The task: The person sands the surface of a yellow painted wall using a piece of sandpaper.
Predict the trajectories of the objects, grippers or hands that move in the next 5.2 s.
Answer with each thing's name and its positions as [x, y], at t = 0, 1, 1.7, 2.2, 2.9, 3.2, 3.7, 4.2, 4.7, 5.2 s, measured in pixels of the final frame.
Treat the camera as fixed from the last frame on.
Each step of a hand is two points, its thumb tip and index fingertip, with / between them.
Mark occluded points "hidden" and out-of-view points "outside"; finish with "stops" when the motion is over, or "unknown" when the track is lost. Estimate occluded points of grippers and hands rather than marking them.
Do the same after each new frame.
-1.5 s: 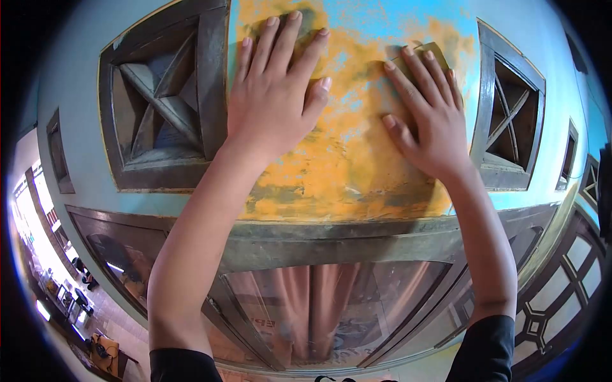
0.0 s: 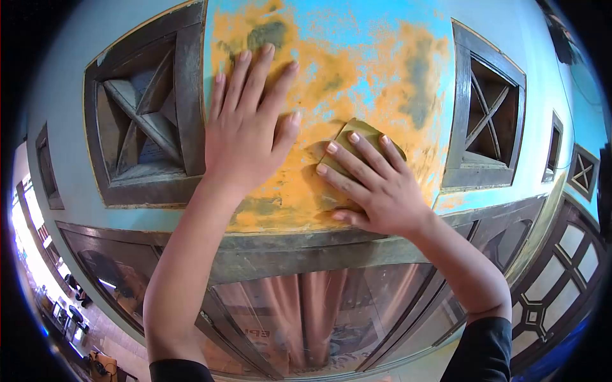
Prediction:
folded yellow-green sandpaper: [363, 153] [409, 87] [358, 131] [392, 100] [321, 143] [388, 53] [329, 103] [341, 163] [374, 139] [375, 194]
left hand: [289, 114]/[292, 65] [288, 205]/[273, 156] [288, 204]/[272, 157] [286, 202]/[270, 155] [284, 202]/[248, 149] [282, 202]/[253, 151] [281, 203]/[249, 150] [280, 204]/[252, 153] [280, 208]/[254, 156] [282, 236]/[262, 194]
right hand: [339, 201]/[324, 155] [364, 125]/[369, 76] [333, 195]/[321, 142] [355, 155]/[356, 102] [295, 203]/[284, 146] [335, 98]/[343, 44] [294, 159]/[290, 100] [309, 229]/[302, 174] [337, 190]/[341, 141] [336, 229]/[345, 190]

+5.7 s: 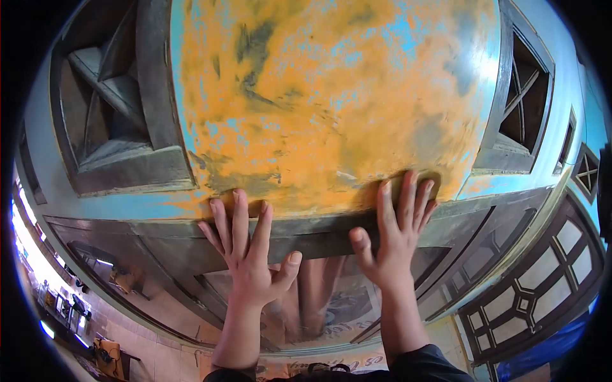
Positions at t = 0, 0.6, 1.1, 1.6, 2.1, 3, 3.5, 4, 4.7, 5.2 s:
folded yellow-green sandpaper: [409, 193] [394, 203] [396, 204] [391, 212] [393, 200] [397, 200] [392, 210] [399, 199] [402, 209] [400, 208]
right hand: [351, 227]/[378, 183] [337, 239]/[355, 197] [338, 238]/[356, 197] [340, 245]/[355, 205] [340, 239]/[352, 197] [345, 237]/[355, 198] [344, 243]/[354, 206] [351, 237]/[363, 198] [355, 240]/[367, 202] unknown

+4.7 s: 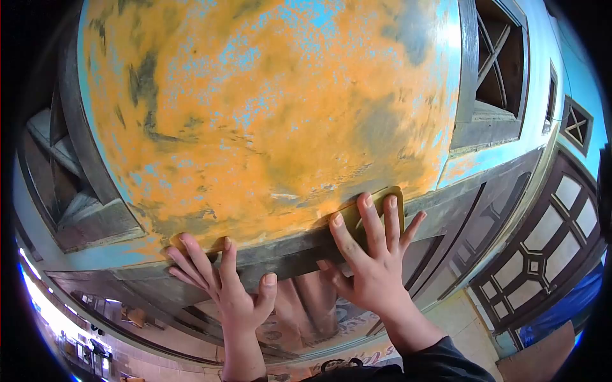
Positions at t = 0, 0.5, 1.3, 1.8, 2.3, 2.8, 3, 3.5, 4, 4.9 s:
folded yellow-green sandpaper: [370, 214] [368, 214] [364, 213] [369, 194] [372, 201] [380, 160] [380, 193] [409, 151] [393, 131] [458, 160]
left hand: [270, 272]/[227, 238] [271, 272]/[227, 237] [272, 273]/[233, 237] [272, 272]/[232, 237] [271, 273]/[231, 238] [272, 272]/[232, 237] [270, 276]/[232, 239] [220, 195]/[200, 127] [223, 171]/[197, 97] [367, 139]/[397, 67]

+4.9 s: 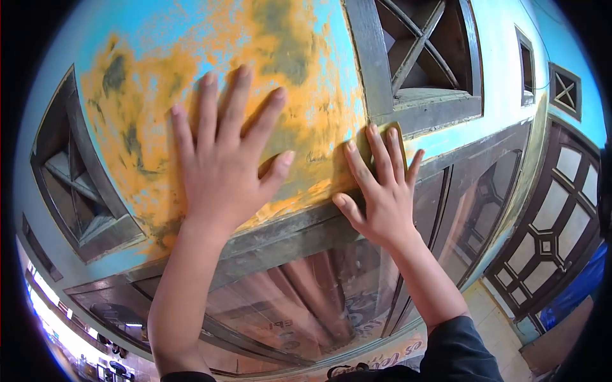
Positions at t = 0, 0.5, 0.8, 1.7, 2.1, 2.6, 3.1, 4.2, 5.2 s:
folded yellow-green sandpaper: [377, 151] [381, 124] [379, 137] [378, 147] [373, 161] [371, 144] [379, 168] [383, 162] [374, 143]
left hand: [275, 152]/[279, 94] [312, 136]/[311, 80] unknown
right hand: [334, 193]/[346, 144] [333, 170]/[346, 119] [333, 186]/[344, 134] [332, 194]/[347, 143] [327, 200]/[339, 154] [327, 187]/[338, 139] [337, 205]/[350, 160] [341, 196]/[352, 154] [331, 187]/[345, 139]

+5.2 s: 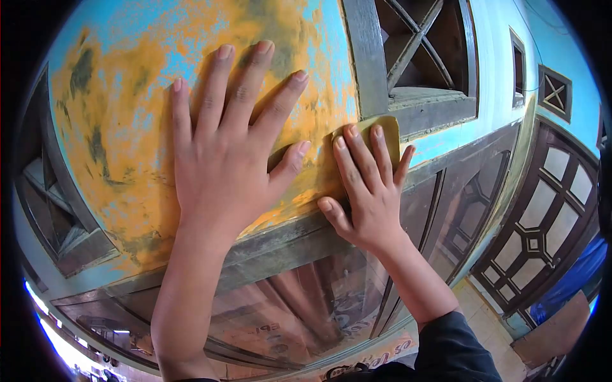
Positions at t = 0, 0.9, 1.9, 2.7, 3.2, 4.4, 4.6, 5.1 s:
folded yellow-green sandpaper: [367, 147] [344, 171] [365, 102] [395, 122] [338, 156] [257, 29] [276, 51] [242, 17]
left hand: [290, 138]/[298, 77] [271, 126]/[295, 76] [285, 136]/[299, 75] [298, 146]/[293, 75] [335, 158]/[307, 187] [279, 122]/[297, 40] [295, 148]/[305, 66] [271, 108]/[277, 23]
right hand: [318, 197]/[334, 141] [306, 228]/[309, 170] [322, 142]/[326, 82] [392, 171]/[378, 137] [344, 163]/[356, 106] [356, 87]/[349, 42] [351, 112]/[345, 60] [358, 152]/[350, 104]

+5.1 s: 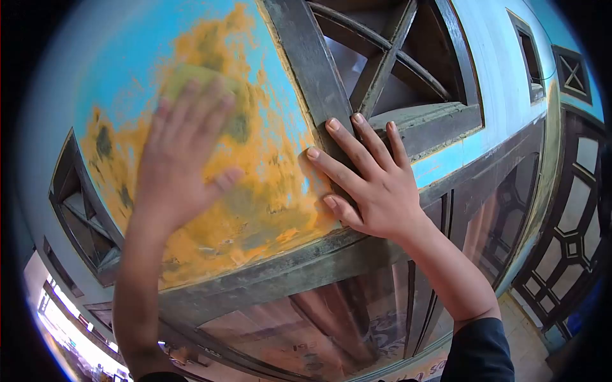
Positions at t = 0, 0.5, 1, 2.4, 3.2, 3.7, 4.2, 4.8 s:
folded yellow-green sandpaper: [199, 99] [194, 118] [240, 116] [237, 109] [229, 117] [257, 146] [262, 147] [269, 174]
left hand: [241, 167]/[229, 95] [248, 188]/[228, 115] [268, 200]/[266, 120] [284, 206]/[277, 127] [271, 201]/[264, 131] [283, 215]/[286, 152] [302, 219]/[297, 148] [298, 232]/[293, 170]
right hand: [327, 194]/[309, 151] [328, 216]/[309, 180] [329, 224]/[314, 191] [332, 223]/[318, 190] unknown

